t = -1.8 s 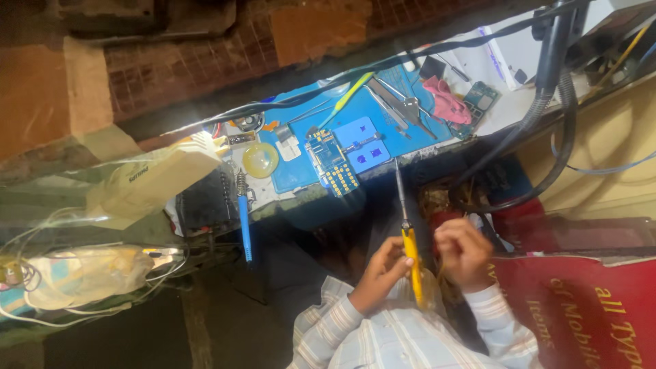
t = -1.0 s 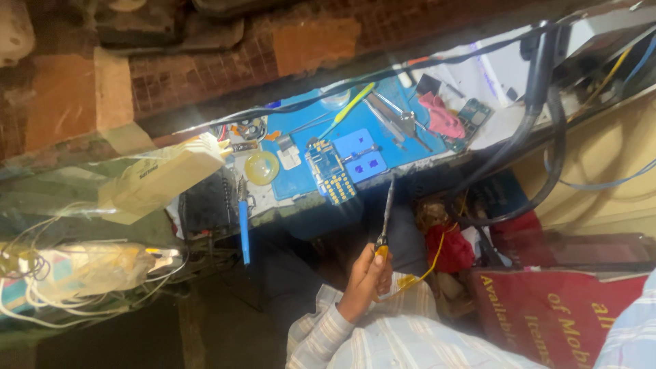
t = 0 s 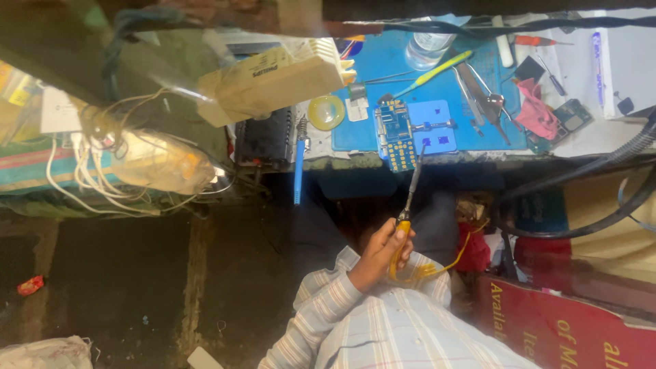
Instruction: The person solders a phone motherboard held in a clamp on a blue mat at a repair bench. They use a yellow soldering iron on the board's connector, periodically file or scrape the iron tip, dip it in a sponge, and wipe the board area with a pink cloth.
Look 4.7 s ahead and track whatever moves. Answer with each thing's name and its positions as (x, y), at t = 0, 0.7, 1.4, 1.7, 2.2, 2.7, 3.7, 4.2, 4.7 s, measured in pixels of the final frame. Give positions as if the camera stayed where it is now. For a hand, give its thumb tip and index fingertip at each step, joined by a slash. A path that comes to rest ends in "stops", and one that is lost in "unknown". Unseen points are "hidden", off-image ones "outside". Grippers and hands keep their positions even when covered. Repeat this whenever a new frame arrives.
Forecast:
yellow soldering iron: (404, 219) (497, 233) (538, 229) (554, 208) (563, 202) (554, 194) (551, 201) (579, 203) (584, 200)
left hand: (403, 233)/(412, 238) (504, 255)/(500, 248) (453, 281)/(453, 242) (393, 237)/(391, 224) (384, 147)/(383, 137) (388, 156)/(384, 151) (388, 166)/(383, 149) stops
right hand: (553, 210)/(559, 195) (466, 278)/(460, 255) (559, 266)/(555, 234) (588, 226)/(581, 206) (602, 210)/(571, 204) (587, 207)/(578, 196) (586, 206)/(571, 204) (616, 216)/(587, 205) (626, 210)/(587, 201)

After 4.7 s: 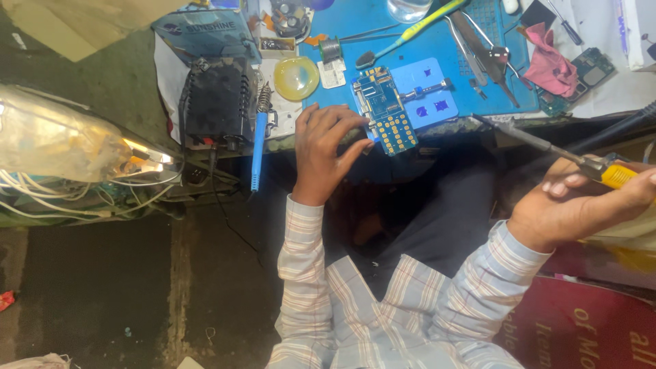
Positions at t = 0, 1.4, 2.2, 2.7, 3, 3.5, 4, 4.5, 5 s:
yellow soldering iron: (607, 171) (494, 210) (440, 162) (441, 159) (441, 161) (437, 162) (435, 167) (444, 165) (439, 167)
flat metal file: (489, 63) (489, 63) (489, 63) (489, 63) (489, 63) (488, 57) (500, 127) (552, 237) (523, 191)
left hand: (371, 140)/(364, 120) (446, 229)/(490, 223) (435, 182)/(432, 168) (442, 173)/(443, 165) (450, 170)/(443, 172) (440, 170)/(444, 175) (438, 175)/(434, 170) (451, 176)/(453, 162) (449, 169)/(439, 183)
right hand: outside/(610, 173) (511, 214)/(492, 214) (447, 183)/(460, 167) (449, 163)/(454, 159) (495, 151)/(499, 149) (507, 93)/(510, 90) (515, 185)/(505, 182) (510, 258)/(498, 254) (503, 237)/(489, 226)

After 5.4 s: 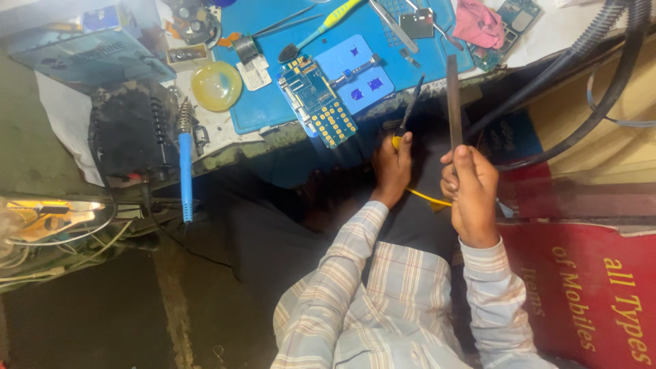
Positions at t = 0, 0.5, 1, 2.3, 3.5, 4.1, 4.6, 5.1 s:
flat metal file: (455, 113) (441, 112) (445, 101) (446, 88) (442, 88) (444, 97) (462, 59) (440, 85)
left hand: (409, 134)/(403, 147) (412, 140)/(402, 136) (415, 138)/(408, 143) (411, 134)/(403, 131) (417, 133)/(409, 136) (415, 135)/(408, 139) (410, 134)/(404, 133) (414, 136)/(408, 141)
right hand: (462, 150)/(449, 165) (459, 145)/(452, 166) (463, 141)/(452, 163) (465, 127)/(459, 151) (459, 126)/(455, 153) (463, 134)/(454, 161) (474, 106)/(469, 134) (456, 124)/(444, 151)

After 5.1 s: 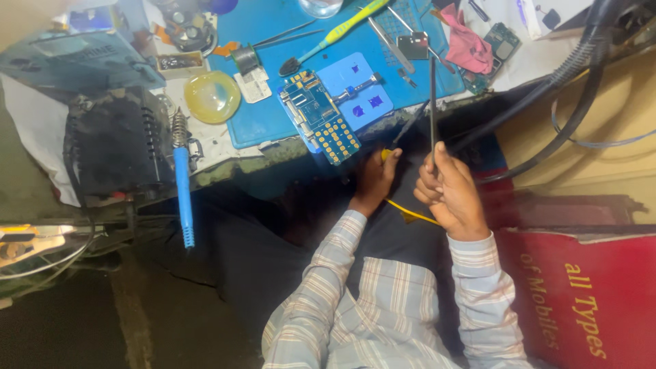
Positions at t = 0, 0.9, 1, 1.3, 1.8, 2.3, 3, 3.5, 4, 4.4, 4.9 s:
flat metal file: (433, 108) (431, 108) (423, 95) (451, 91) (412, 67) (428, 104) (431, 107) (460, 110) (452, 43) (431, 98) (445, 97)
right hand: (443, 143)/(432, 168) (439, 133)/(432, 152) (444, 127)/(437, 150) (472, 126)/(461, 149) (435, 101)/(434, 123) (451, 131)/(448, 152) (443, 150)/(444, 156) (472, 153)/(461, 167) (463, 82)/(451, 108) (446, 131)/(436, 153) (458, 130)/(445, 152)

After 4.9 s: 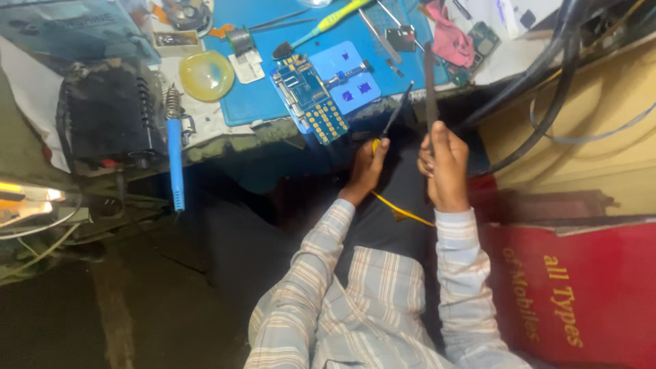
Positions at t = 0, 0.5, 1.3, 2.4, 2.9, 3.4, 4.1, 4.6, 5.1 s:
flat metal file: (430, 92) (422, 44) (430, 65) (406, 87) (419, 103) (419, 69) (397, 92) (434, 119) (415, 114)
left hand: (386, 140)/(380, 155) (379, 139)/(376, 159) (378, 136)/(380, 156) (381, 139)/(383, 155) (380, 143)/(384, 160) (376, 142)/(383, 157) (370, 143)/(382, 162) (374, 140)/(371, 145) (372, 143)/(377, 155)
right hand: (442, 123)/(430, 145) (433, 80)/(420, 107) (440, 101)/(430, 126) (421, 120)/(418, 141) (431, 132)/(423, 154) (432, 105)/(421, 129) (420, 119)/(415, 145) (429, 151)/(435, 144) (409, 150)/(421, 126)

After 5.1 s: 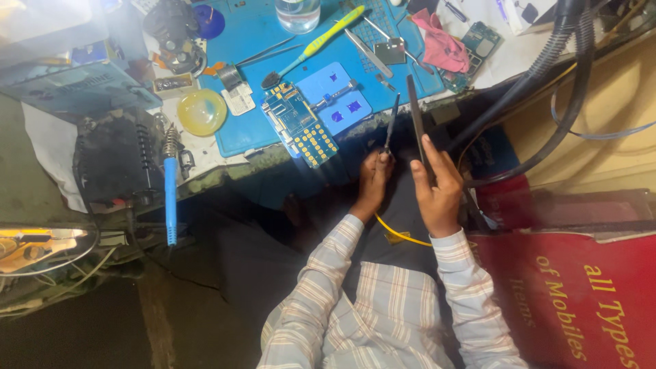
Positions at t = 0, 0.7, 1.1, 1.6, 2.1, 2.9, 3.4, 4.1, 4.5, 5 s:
flat metal file: (419, 125) (424, 116) (426, 125) (415, 120) (409, 110) (420, 139) (443, 138) (423, 135) (447, 102) (417, 103)
left hand: (384, 154)/(390, 165) (385, 157)/(389, 171) (387, 161)/(391, 173) (387, 163)/(393, 176) (388, 163)/(392, 179) (388, 159)/(395, 173) stops
right hand: (416, 162)/(426, 137) (428, 155)/(434, 131) (428, 166)/(434, 143) (421, 157)/(424, 133) (418, 156)/(421, 132) (424, 174)/(429, 152) (441, 170)/(448, 147) (428, 173)/(432, 147) (447, 146)/(455, 120) (434, 148)/(430, 119)

